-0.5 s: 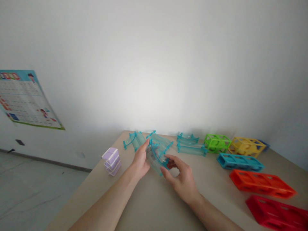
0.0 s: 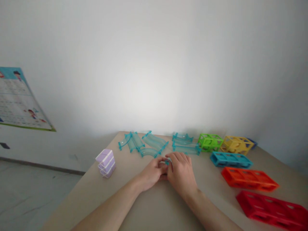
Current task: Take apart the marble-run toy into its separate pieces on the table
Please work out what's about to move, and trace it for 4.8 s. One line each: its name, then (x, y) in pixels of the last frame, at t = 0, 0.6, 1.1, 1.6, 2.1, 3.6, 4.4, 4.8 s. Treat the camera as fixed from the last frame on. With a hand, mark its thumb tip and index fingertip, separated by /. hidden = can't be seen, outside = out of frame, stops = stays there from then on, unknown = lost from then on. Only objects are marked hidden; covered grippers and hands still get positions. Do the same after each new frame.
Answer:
curved clear teal tube piece: (166, 162) (166, 158) (169, 159) (196, 160) (199, 162) (197, 163) stops
curved clear teal half-tube: (148, 152) (148, 152) (148, 152) (148, 152) (148, 152) (148, 158) (143, 154) (140, 151)
long wavy clear teal half-tube: (154, 144) (154, 144) (154, 144) (154, 144) (154, 144) (154, 144) (147, 153) (147, 168)
long wavy clear teal half-tube: (157, 139) (157, 139) (157, 139) (157, 139) (157, 139) (157, 139) (155, 150) (159, 170)
left hand: (173, 166)/(170, 162) (167, 161)/(166, 156) (167, 164)/(167, 158) (165, 164)/(166, 159) (156, 156)/(159, 156) (139, 151)/(143, 147) (149, 143)/(150, 143) (158, 149)/(158, 150)
right hand: (172, 162)/(166, 158) (172, 158)/(166, 157) (173, 163)/(166, 161) (191, 162)/(188, 159) (191, 160)/(186, 155) (163, 165)/(157, 154) (161, 165)/(157, 166) (160, 161)/(161, 155)

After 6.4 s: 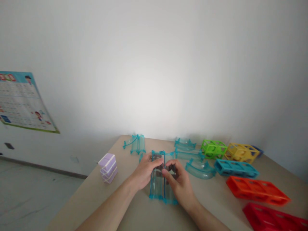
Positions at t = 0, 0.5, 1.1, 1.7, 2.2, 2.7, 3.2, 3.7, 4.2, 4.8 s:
long wavy clear teal half-tube: (157, 176) (155, 182) (154, 187) (150, 190) (167, 162) (159, 161) (160, 163) (158, 161) (159, 163) (155, 168)
long wavy clear teal half-tube: (170, 179) (171, 183) (171, 186) (166, 191) (176, 163) (172, 165) (172, 166) (171, 165) (171, 167) (167, 177)
left hand: (165, 158)/(163, 157) (163, 155)/(160, 150) (161, 153)/(160, 156) (161, 158)/(160, 158) (158, 151)/(167, 157) (162, 154)/(165, 160) (163, 156)/(166, 162) (160, 154)/(163, 161) (161, 155)/(160, 163) (159, 160)/(158, 165)
right hand: (163, 168)/(166, 167) (168, 163)/(168, 161) (166, 165)/(165, 162) (171, 169)/(164, 160) (166, 165)/(165, 165) (171, 161)/(166, 174) (171, 161)/(166, 173) (168, 163)/(164, 174) (167, 164)/(164, 175) (165, 191)/(155, 182)

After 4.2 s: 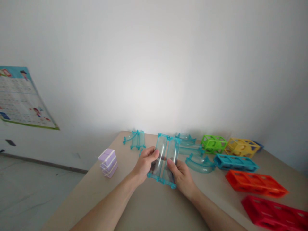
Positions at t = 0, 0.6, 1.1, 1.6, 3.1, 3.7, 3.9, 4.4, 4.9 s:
curved clear teal half-tube: (142, 151) (142, 151) (142, 151) (142, 151) (142, 151) (142, 151) (142, 151) (142, 151) (153, 154)
long wavy clear teal half-tube: (159, 157) (156, 163) (171, 176) (171, 177) (176, 179) (197, 184) (201, 182) (205, 182) (204, 179)
long wavy clear teal half-tube: (171, 162) (168, 172) (174, 192) (174, 193) (177, 195) (201, 202) (206, 200) (211, 198) (211, 194)
left hand: (161, 150)/(160, 157) (159, 155)/(159, 160) (162, 154)/(166, 163) (165, 171)/(168, 169) (154, 147)/(162, 157) (155, 149)/(161, 158) (155, 149)/(161, 158) (156, 150)/(161, 158) (149, 152)/(151, 149)
right hand: (167, 159)/(164, 169) (165, 185)/(155, 175) (159, 188)/(151, 173) (144, 209)/(150, 180) (145, 198)/(149, 169) (171, 183)/(170, 173) (178, 183)/(174, 176) (184, 177)/(181, 174) (185, 178)/(180, 175)

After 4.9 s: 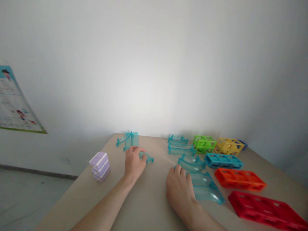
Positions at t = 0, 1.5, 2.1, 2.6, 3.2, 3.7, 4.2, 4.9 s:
curved clear teal half-tube: (144, 156) (138, 166) (138, 176) (139, 181) (143, 179) (143, 176) (145, 182) (146, 192)
curved clear teal half-tube: (123, 139) (123, 139) (124, 140) (133, 146) (128, 139) (128, 141) (136, 143) (141, 152)
left hand: (142, 154)/(145, 152) (133, 151)/(135, 147) (133, 148)/(130, 140) (134, 150)/(133, 149) (131, 146)/(133, 142) (131, 148)/(133, 138) (141, 149)/(141, 143) (143, 151)/(144, 149)
right hand: (177, 179)/(173, 176) (148, 183)/(142, 177) (142, 197)/(136, 185) (143, 205)/(141, 197) (142, 201)/(139, 195) (143, 194)/(139, 190) (140, 204)/(141, 196) (158, 209)/(143, 186)

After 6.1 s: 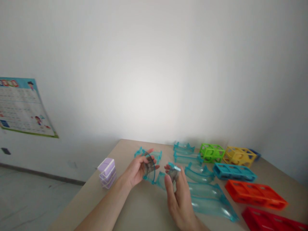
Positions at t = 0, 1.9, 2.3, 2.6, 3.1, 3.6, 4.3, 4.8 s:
curved clear teal half-tube: (170, 178) (167, 181) (162, 183) (158, 184) (152, 172) (154, 172) (148, 173) (151, 172)
curved clear teal half-tube: (150, 166) (152, 180) (159, 182) (153, 184) (148, 172) (151, 173) (144, 172) (147, 170)
left hand: (150, 162)/(152, 149) (155, 164)/(158, 166) (160, 168)/(160, 174) (158, 160)/(158, 163) (151, 152)/(156, 157) (158, 160)/(155, 165) (154, 157)/(153, 160) (152, 154)/(158, 158)
right hand: (165, 178)/(165, 171) (165, 179)/(164, 165) unknown

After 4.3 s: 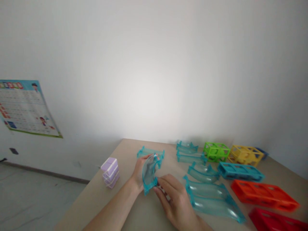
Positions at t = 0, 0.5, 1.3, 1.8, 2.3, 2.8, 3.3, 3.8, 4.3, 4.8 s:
curved clear teal half-tube: (152, 173) (154, 172) (156, 177) (164, 169) (168, 169) (171, 168) (162, 172) (169, 168) (169, 167) (168, 159)
curved clear teal half-tube: (148, 172) (150, 170) (154, 175) (163, 166) (167, 166) (170, 166) (161, 169) (168, 165) (167, 165) (167, 157)
straight clear teal half-tube: (151, 153) (151, 153) (151, 153) (151, 153) (151, 153) (151, 153) (151, 153) (151, 154) (149, 156) (144, 156)
left hand: (158, 157)/(156, 160) (155, 154)/(161, 157) (161, 163)/(163, 163) (163, 165)/(164, 159) (159, 164)/(159, 163) (160, 166)/(161, 163) (160, 165)/(161, 165) (153, 162)/(157, 155) (151, 164)/(153, 155) (150, 164)/(149, 158)
right hand: (157, 189)/(153, 189) (158, 188)/(154, 184) (156, 191)/(156, 197) (164, 178)/(161, 175) (162, 187)/(158, 166) (163, 185)/(164, 166) (160, 187)/(156, 174) (174, 181)/(166, 179) (179, 183)/(169, 175) (160, 177)/(162, 163)

